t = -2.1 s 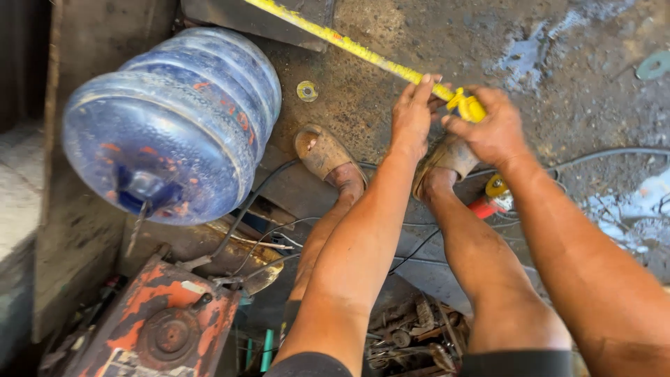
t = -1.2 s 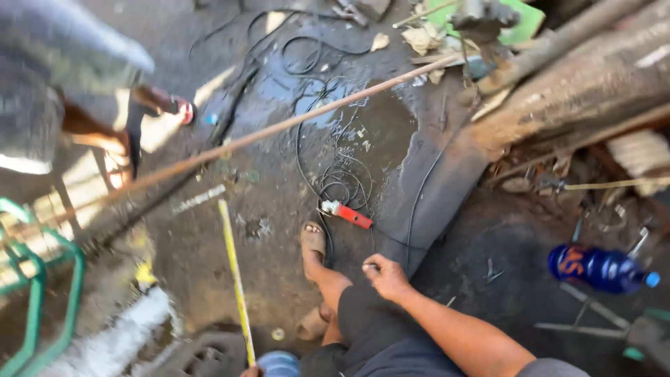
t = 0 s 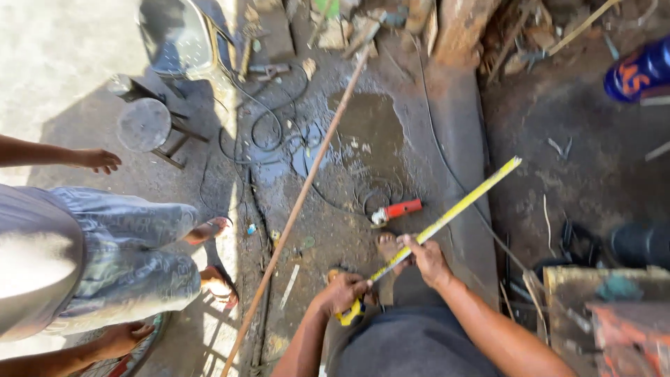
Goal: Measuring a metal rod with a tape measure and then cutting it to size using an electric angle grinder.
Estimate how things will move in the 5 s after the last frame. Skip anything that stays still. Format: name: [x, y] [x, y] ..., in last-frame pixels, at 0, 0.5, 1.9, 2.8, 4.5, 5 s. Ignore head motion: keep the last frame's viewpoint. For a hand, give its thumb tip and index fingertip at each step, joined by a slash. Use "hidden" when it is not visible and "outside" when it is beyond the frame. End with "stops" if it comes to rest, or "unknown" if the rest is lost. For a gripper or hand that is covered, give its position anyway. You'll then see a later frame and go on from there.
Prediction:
yellow tape measure: [351, 310] [325, 299] [264, 251] [411, 197] [439, 255] [425, 212]
long rusty metal rod: [293, 215] [293, 215] [293, 215] [325, 176] hidden hidden
left hand: [370, 285]/[371, 300] [340, 269]/[341, 277] [260, 226]/[266, 234] [385, 193]/[392, 197] [409, 257]/[413, 258] [396, 215]/[398, 216]
right hand: [406, 239]/[398, 243] [404, 188]/[400, 199] [369, 157]/[370, 157] [370, 65]/[373, 64] unknown

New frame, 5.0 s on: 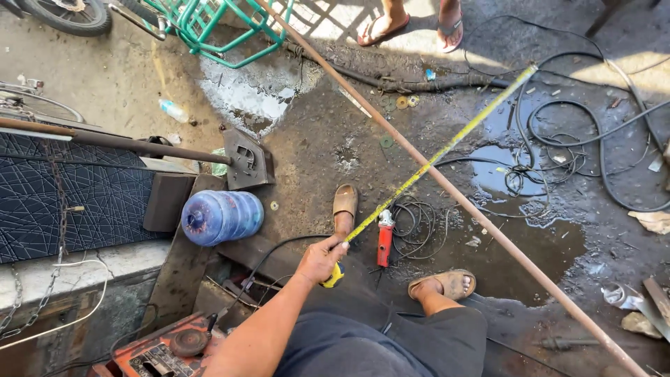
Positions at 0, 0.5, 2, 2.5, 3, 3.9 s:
yellow tape measure: [333, 274] [310, 274] [284, 293] [279, 291] [306, 278] [291, 223]
long rusty metal rod: hidden [428, 170] hidden hidden [441, 180] [512, 64]
left hand: [343, 243]/[343, 245] [324, 241]/[316, 251] [294, 263]/[291, 270] [289, 262]/[288, 265] [322, 251]/[317, 257] [304, 196]/[302, 203]

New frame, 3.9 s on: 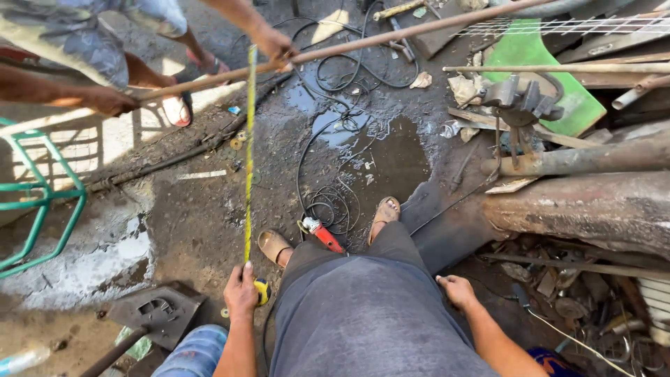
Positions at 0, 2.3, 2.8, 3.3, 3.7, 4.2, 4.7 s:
yellow tape measure: [261, 292] [280, 267] [278, 270] [210, 284] [163, 274] [262, 297] [262, 310]
left hand: [248, 265]/[251, 271] [265, 241]/[270, 241] [262, 244]/[263, 238] [183, 274]/[192, 270] [139, 271]/[147, 266] [240, 285]/[247, 284] [245, 288]/[250, 302]

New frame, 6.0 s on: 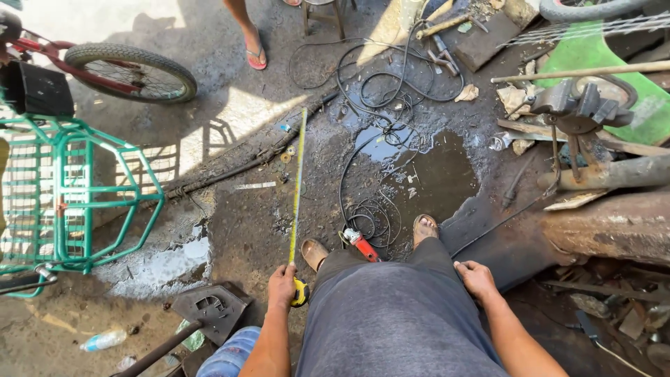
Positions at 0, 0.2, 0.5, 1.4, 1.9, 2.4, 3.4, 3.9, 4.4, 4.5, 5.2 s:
yellow tape measure: [299, 292] [301, 293] [296, 297] [290, 311] [299, 308] [309, 314] [307, 307] [302, 309] [281, 317] [277, 317] [271, 282]
left hand: [293, 264]/[296, 271] [293, 265]/[292, 281] [287, 271]/[283, 287] [286, 279]/[288, 286] [295, 277]/[296, 287] [300, 287]/[303, 294] [298, 279]/[298, 293] [295, 282]/[298, 287] [279, 285]/[282, 298] [278, 285]/[282, 295] [283, 253]/[281, 265]
right hand: [453, 262]/[455, 264] [456, 260]/[459, 268] [454, 256]/[457, 262] [450, 261]/[453, 264] [453, 265]/[457, 267] [461, 249]/[466, 250] [462, 260]/[467, 266] [457, 259]/[462, 260] [452, 265]/[453, 272] [449, 266]/[451, 272] [439, 282]/[437, 288]

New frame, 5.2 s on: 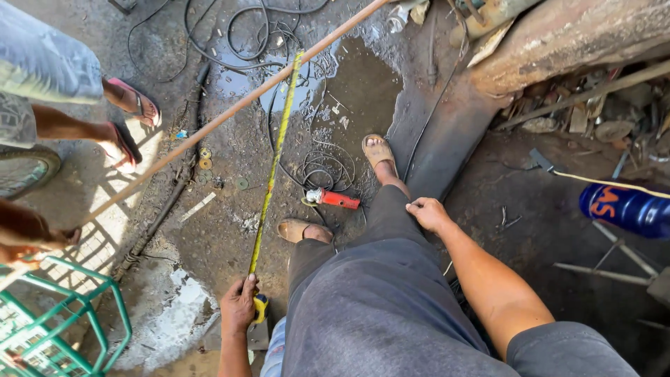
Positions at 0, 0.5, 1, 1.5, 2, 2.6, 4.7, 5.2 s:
yellow tape measure: [259, 308] [269, 238] [262, 206] [221, 182] [227, 191] [215, 169] [154, 216] [153, 215]
long rusty metal rod: [204, 131] [204, 131] [204, 131] [242, 118] [232, 128] [236, 136] [211, 174] [189, 185]
left hand: [252, 277]/[258, 286] [270, 205]/[270, 216] [266, 178]/[268, 186] [221, 157]/[223, 164] [227, 168]/[229, 175] [226, 149]/[228, 152] [155, 188]/[152, 192] [156, 188]/[159, 190]
right hand: [407, 205]/[409, 210] [412, 184]/[414, 185] [385, 91]/[383, 92] [314, 72]/[313, 72] [321, 69]/[316, 65] [337, 67]/[339, 77] unknown

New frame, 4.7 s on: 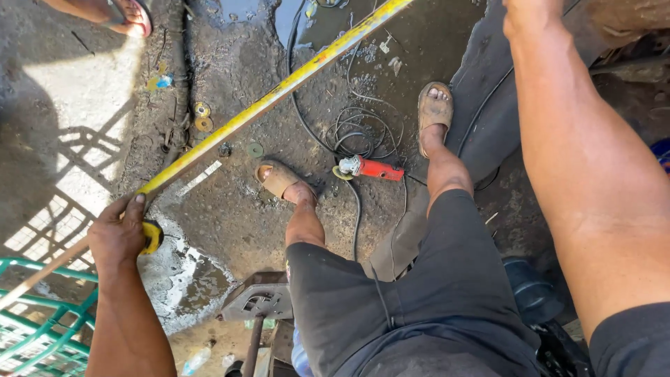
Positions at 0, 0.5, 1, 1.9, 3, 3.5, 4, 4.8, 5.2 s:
yellow tape measure: [150, 237] [145, 228] [137, 230] [120, 231] [127, 236] [134, 231] [138, 228] [119, 235] [101, 247]
long rusty metal rod: [215, 147] [186, 169] [174, 174] [158, 178] [157, 186] [166, 175] [162, 178] [153, 187] [138, 197]
small white marking chalk: hidden [521, 231] [418, 261] [356, 296] hidden [321, 171] [253, 200] [298, 255] [297, 254]
left hand: [142, 195]/[138, 198] [144, 190]/[147, 189] [137, 195]/[138, 192] [123, 192]/[125, 190] [134, 201]/[132, 191] [138, 195]/[135, 188] [140, 192]/[139, 189] [125, 206]/[127, 193] [105, 218]/[106, 203]

